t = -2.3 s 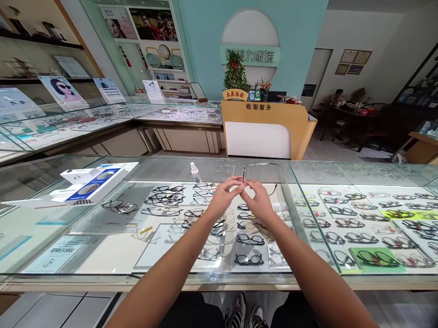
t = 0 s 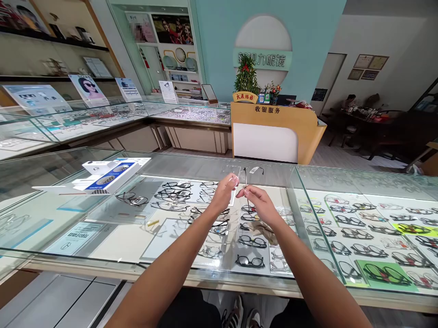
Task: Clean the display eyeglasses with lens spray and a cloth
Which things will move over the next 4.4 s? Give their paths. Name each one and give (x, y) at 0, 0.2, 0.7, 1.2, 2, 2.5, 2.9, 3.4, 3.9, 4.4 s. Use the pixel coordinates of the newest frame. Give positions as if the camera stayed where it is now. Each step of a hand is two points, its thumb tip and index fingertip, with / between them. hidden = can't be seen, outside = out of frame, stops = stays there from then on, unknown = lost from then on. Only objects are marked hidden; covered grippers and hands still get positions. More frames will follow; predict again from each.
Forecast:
half-rim eyeglasses with black temples: (249, 184) (256, 180) (265, 176) (263, 176) (280, 171) (284, 168) (278, 168) (261, 177) (253, 180) (251, 183)
small white lens spray bottle: (233, 190) (235, 186) (226, 173) (203, 164) (203, 170) stops
beige cleaning cloth: (264, 231) (264, 231) (264, 231) (264, 231) (264, 231) (278, 232) (257, 192) (246, 180) (245, 182) (249, 184)
left hand: (237, 177)/(237, 186) (240, 179)/(239, 188) (232, 173)/(230, 175) (206, 170)/(204, 165) (228, 174)/(227, 167) (271, 217)/(271, 220) (252, 180)/(247, 183) (240, 172)/(238, 174) (245, 175)/(241, 175) (250, 178)/(248, 184)
right hand: (244, 189)/(239, 199) (253, 183)/(246, 191) (260, 179)/(253, 185) (259, 180)/(253, 186) (276, 172)/(270, 176) (282, 170)/(275, 173) (276, 173)/(269, 177) (260, 181)/(255, 188) (253, 185)/(249, 194) (251, 187)/(247, 197)

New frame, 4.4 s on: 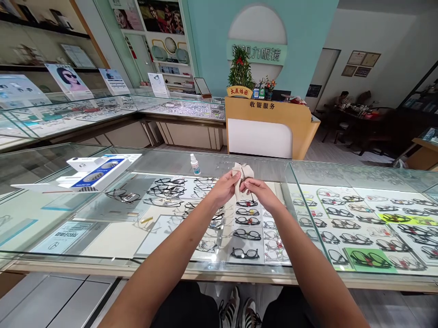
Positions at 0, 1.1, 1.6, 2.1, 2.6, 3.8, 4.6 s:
half-rim eyeglasses with black temples: (244, 178) (243, 179) (242, 179) (242, 178) (253, 171) stops
beige cleaning cloth: (242, 178) (238, 176) (238, 176) (240, 175) (239, 173) (247, 188) (246, 190)
left hand: (243, 172)/(241, 178) (237, 167)/(238, 181) (243, 173)/(241, 176) (245, 177)/(243, 173) (237, 167)/(238, 174) (251, 179)/(253, 178) (252, 181)/(253, 185)
right hand: (244, 181)/(241, 191) (243, 184)/(239, 191) (242, 184)/(238, 191) (245, 181)/(243, 187) (255, 175)/(253, 179) stops

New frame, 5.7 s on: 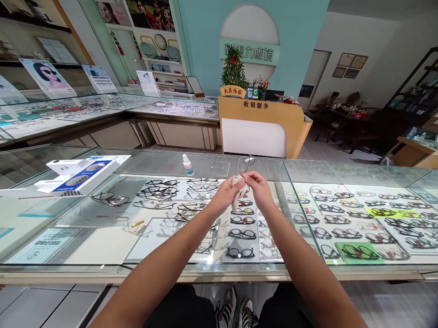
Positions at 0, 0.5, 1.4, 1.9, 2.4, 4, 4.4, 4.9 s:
half-rim eyeglasses with black temples: (246, 171) (246, 173) (247, 175) (256, 170) (262, 161) (241, 114) (239, 114) (241, 119)
beige cleaning cloth: (239, 190) (244, 187) (239, 190) (244, 190) (258, 230) stops
left hand: (246, 180)/(246, 182) (244, 181)/(246, 183) (245, 183)/(246, 189) (239, 174)/(240, 184) (263, 220)/(264, 216) (231, 126)/(206, 101) (228, 128)/(202, 102) (231, 131)/(205, 108)
right hand: (243, 175)/(243, 179) (247, 174)/(247, 176) (245, 176)/(245, 179) (257, 170)/(256, 173) (267, 163)/(266, 167) (319, 115)/(310, 143) (298, 124)/(298, 110) (259, 135)/(276, 112)

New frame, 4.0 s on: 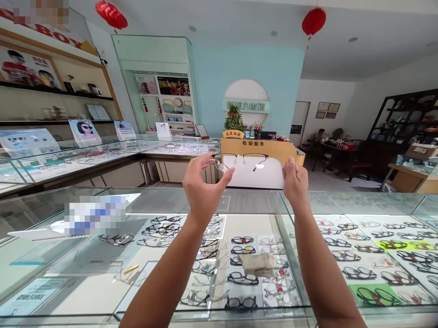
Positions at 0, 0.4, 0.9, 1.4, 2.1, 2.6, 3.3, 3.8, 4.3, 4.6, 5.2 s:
half-rim eyeglasses with black temples: (237, 162) (236, 164) (239, 167) (239, 169) (241, 166) (241, 166) (239, 165) (239, 164) (240, 166) (239, 165) (242, 170)
left hand: (231, 170)/(216, 156) (229, 171)/(213, 157) (231, 173)/(215, 160) (235, 174)/(216, 162) (233, 171)/(217, 160) (233, 170)/(219, 158) (235, 173)/(215, 157) (236, 171)/(216, 154) (235, 173)/(215, 155) (235, 172)/(217, 155) (237, 175)/(229, 156)
right hand: (290, 159)/(290, 177) (275, 166)/(275, 157) (250, 175)/(261, 159) (252, 174)/(260, 159) (254, 173)/(260, 158) (255, 172)/(260, 155) (255, 172)/(259, 155) (253, 171)/(257, 154) (265, 163)/(259, 159) (265, 163)/(256, 159) (257, 169)/(253, 168)

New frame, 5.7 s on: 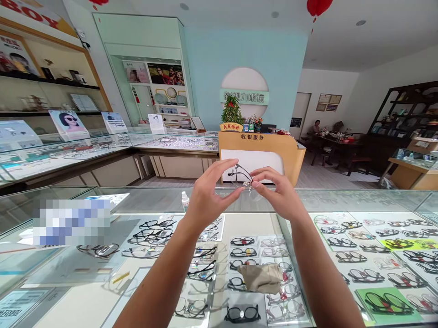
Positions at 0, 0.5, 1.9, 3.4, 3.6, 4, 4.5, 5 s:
half-rim eyeglasses with black temples: (242, 177) (242, 180) (132, 274) stops
thin dark-framed eyeglasses: (142, 254) (142, 254) hidden (144, 269) (145, 264) (158, 230) (236, 219) (238, 219)
left hand: (243, 187)/(239, 162) (244, 188)/(238, 158) (130, 273)/(133, 275) (145, 256)/(148, 254) (140, 256)/(142, 256) (156, 232)/(151, 233) (236, 217)/(230, 218) (236, 220)/(232, 223)
right hand: (252, 182)/(252, 187) (249, 183)/(249, 189) (242, 223)/(254, 233) (238, 226)/(255, 235) (239, 232)/(248, 230) (242, 231)/(249, 222) (246, 225)/(259, 218) (243, 221)/(257, 217)

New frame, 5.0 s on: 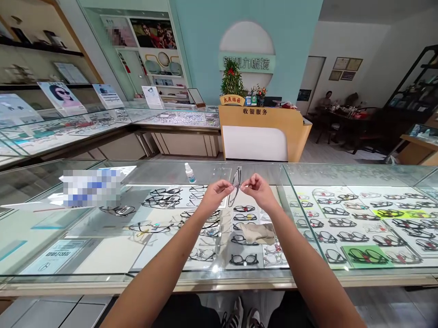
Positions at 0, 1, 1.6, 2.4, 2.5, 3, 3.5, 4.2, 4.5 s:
thin dark-framed eyeglasses: (236, 184) (232, 182) (234, 183) (236, 181) (234, 181) (221, 173) (241, 182) (253, 180) (255, 178)
left hand: (235, 187)/(231, 190) (230, 183)/(229, 186) (231, 184)/(230, 188) (231, 184)/(229, 186) (228, 181)/(226, 183) (217, 175)/(216, 178) (234, 187)/(233, 189) (197, 167)/(185, 163) (197, 171)/(186, 171)
right hand: (241, 187)/(255, 185) (248, 183)/(256, 183) (254, 180)/(253, 183) (243, 186)/(237, 184) (243, 186)/(239, 183) (241, 191)/(242, 192) (231, 194)/(229, 188) (244, 183)/(241, 186) (246, 182)/(242, 184)

